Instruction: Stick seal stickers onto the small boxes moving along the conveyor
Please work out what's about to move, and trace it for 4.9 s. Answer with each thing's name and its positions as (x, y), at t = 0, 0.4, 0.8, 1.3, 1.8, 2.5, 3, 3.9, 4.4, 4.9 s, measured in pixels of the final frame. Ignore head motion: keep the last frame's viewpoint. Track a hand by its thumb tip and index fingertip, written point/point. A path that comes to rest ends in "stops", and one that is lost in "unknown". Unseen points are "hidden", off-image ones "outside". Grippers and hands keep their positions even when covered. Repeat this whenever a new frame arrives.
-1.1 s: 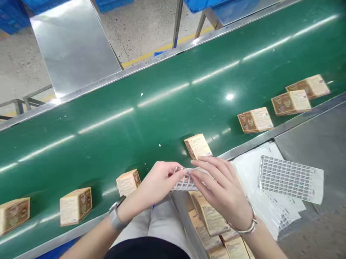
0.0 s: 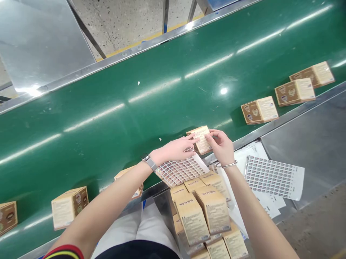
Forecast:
sheet of seal stickers: (182, 170) (183, 168) (163, 185) (123, 232) (144, 217) (154, 199) (158, 193) (110, 218) (131, 221) (142, 196)
left hand: (195, 154)/(185, 156) (195, 151)/(188, 158) (154, 178)/(151, 191) (126, 222)/(121, 233) (150, 194)/(152, 201) (168, 184)/(160, 186) (163, 178)/(156, 186) (107, 204)/(99, 225) (143, 185)/(131, 197) (160, 173)/(149, 182)
right hand: (206, 135)/(207, 137) (218, 131)/(225, 129) (165, 179)/(164, 180) (123, 215)/(116, 217) (174, 158)/(177, 158) (181, 154)/(185, 155) (197, 143)/(202, 145) (114, 206)/(108, 208) (170, 158)/(173, 159) (174, 154)/(178, 156)

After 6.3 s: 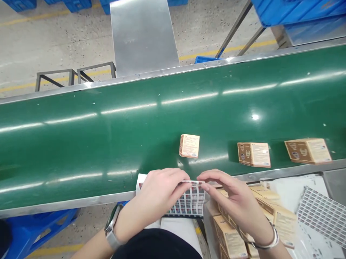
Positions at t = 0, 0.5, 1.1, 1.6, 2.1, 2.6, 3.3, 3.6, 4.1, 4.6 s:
sheet of seal stickers: (183, 199) (180, 194) (188, 175) (188, 164) (198, 161) (203, 209) outside outside (226, 248) (226, 248)
left hand: (191, 183)/(188, 188) (195, 179)/(193, 188) (204, 165)/(199, 169) (207, 160)/(205, 165) (218, 159)/(213, 164) (222, 198)/(216, 195) (223, 253)/(214, 258) (231, 256)/outside (248, 243)/(242, 241) (247, 242)/(241, 242)
right hand: (202, 184)/(198, 182) (207, 181)/(200, 180) (222, 140)/(221, 143) (224, 139)/(222, 141) (238, 133)/(240, 137) (228, 200)/(221, 185) outside outside (287, 214)/(272, 210) (288, 216)/(277, 213)

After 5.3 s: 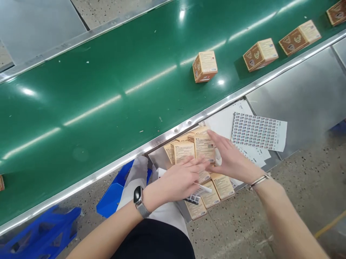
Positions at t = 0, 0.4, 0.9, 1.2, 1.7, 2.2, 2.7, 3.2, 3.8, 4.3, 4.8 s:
sheet of seal stickers: (187, 191) (182, 218) (175, 212) (176, 211) (167, 195) (162, 188) (168, 189) (172, 170) (169, 189) (173, 194) (189, 188)
small tan and brown box: (205, 147) (182, 102) (251, 56) stops
small tan and brown box: (184, 153) (184, 153) (184, 153) (184, 153) (184, 153) (184, 153) (184, 153) (169, 126) (203, 75) stops
left hand: (200, 186)/(199, 189) (182, 189)/(183, 191) (174, 183)/(173, 186) (179, 184)/(178, 192) (175, 188)/(172, 190) (171, 184)/(173, 191) (175, 187)/(175, 192) (168, 157)/(168, 160) (168, 165)/(164, 162) (180, 180)/(177, 183) (198, 179)/(192, 178)
right hand: (204, 164)/(205, 133) (190, 117)/(179, 91) (175, 183)/(173, 181) (187, 181)/(181, 181) (199, 160)/(197, 162) (193, 157)/(193, 158) (196, 152)/(202, 146) (177, 122)/(178, 118) (171, 158)/(166, 151) (187, 173)/(182, 174) (217, 136)/(216, 140)

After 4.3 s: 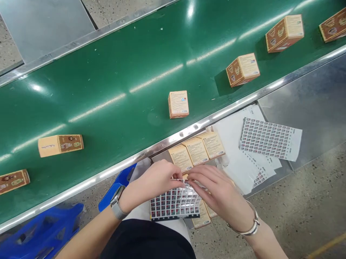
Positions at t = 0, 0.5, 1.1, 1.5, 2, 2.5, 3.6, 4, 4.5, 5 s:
sheet of seal stickers: (176, 201) (192, 194) (193, 192) (193, 192) (203, 190) (156, 177) (134, 177) (134, 166) (142, 153) (148, 149)
small tan and brown box: (212, 145) (212, 145) (212, 145) (212, 145) (209, 144) (175, 102) (231, 34) stops
small tan and brown box: (61, 145) (61, 145) (61, 145) (61, 145) (61, 145) (61, 145) (61, 145) (61, 145) (145, 109) (152, 105)
left hand: (183, 186)/(180, 189) (202, 186)/(196, 184) (204, 174)/(199, 176) (203, 175)/(199, 178) (210, 180)/(203, 179) (148, 164)/(148, 166) (133, 158)/(138, 163) (134, 148)/(137, 154) (148, 138)/(149, 144) (154, 134)/(156, 141)
right hand: (192, 180)/(187, 180) (225, 141)/(223, 146) (217, 140)/(217, 143) (215, 140)/(217, 140) (223, 153)/(204, 136) (181, 116)/(170, 97) (139, 155)/(135, 158) (141, 146)/(139, 151) (156, 106)/(158, 112) (164, 104)/(167, 108)

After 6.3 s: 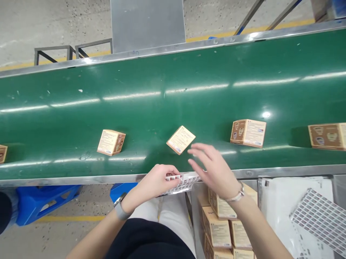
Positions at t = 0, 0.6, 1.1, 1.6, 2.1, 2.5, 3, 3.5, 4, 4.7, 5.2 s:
sheet of seal stickers: (182, 183) (179, 185) (167, 165) (173, 164) (184, 167) (161, 201) (166, 177) (169, 182) (175, 183) (179, 174) (202, 170)
small tan and brown box: (181, 140) (181, 140) (206, 134) (222, 127) (240, 124) stops
left hand: (180, 180)/(181, 182) (181, 169)/(184, 175) (176, 159)/(174, 162) (185, 156)/(182, 160) (195, 162)/(193, 164) (159, 187)/(162, 187) (164, 170)/(165, 178) (173, 176)/(177, 178) (174, 163)/(175, 168) (186, 162)/(182, 167) (201, 168)/(199, 174)
right hand: (190, 159)/(186, 152) (194, 174)/(187, 175) (211, 140)/(205, 144) (220, 138)/(216, 142) (243, 141)/(244, 143) (174, 157)/(171, 154) (174, 168)/(168, 167) (183, 170)/(176, 171) (203, 149)/(200, 151) (208, 134)/(207, 138) (213, 161)/(213, 155)

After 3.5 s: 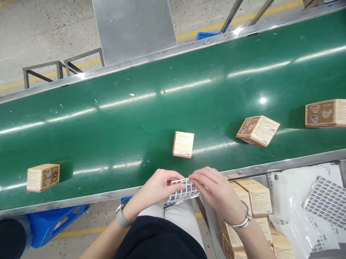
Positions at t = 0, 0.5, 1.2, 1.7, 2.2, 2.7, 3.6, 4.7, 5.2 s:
sheet of seal stickers: (182, 192) (187, 191) (189, 180) (213, 177) outside (258, 253) (243, 246) (246, 241) (244, 246)
small tan and brown box: (257, 196) (257, 196) (257, 196) (257, 196) (257, 196) (257, 196) (251, 188) (268, 156) (268, 156)
left hand: (184, 186)/(188, 186) (184, 170)/(185, 175) (194, 167)/(191, 172) (211, 174)/(210, 179) (249, 229)/(238, 234) (253, 229)/(252, 234) (248, 218)/(248, 224) (248, 226)/(233, 229) (240, 219)/(232, 231)
right hand: (194, 179)/(187, 181) (210, 154)/(208, 155) (212, 137)/(212, 140) (223, 166)/(222, 160) (265, 234)/(256, 231) (275, 202)/(267, 198) (262, 183)/(260, 179) (237, 210)/(230, 202) (248, 224)/(243, 223)

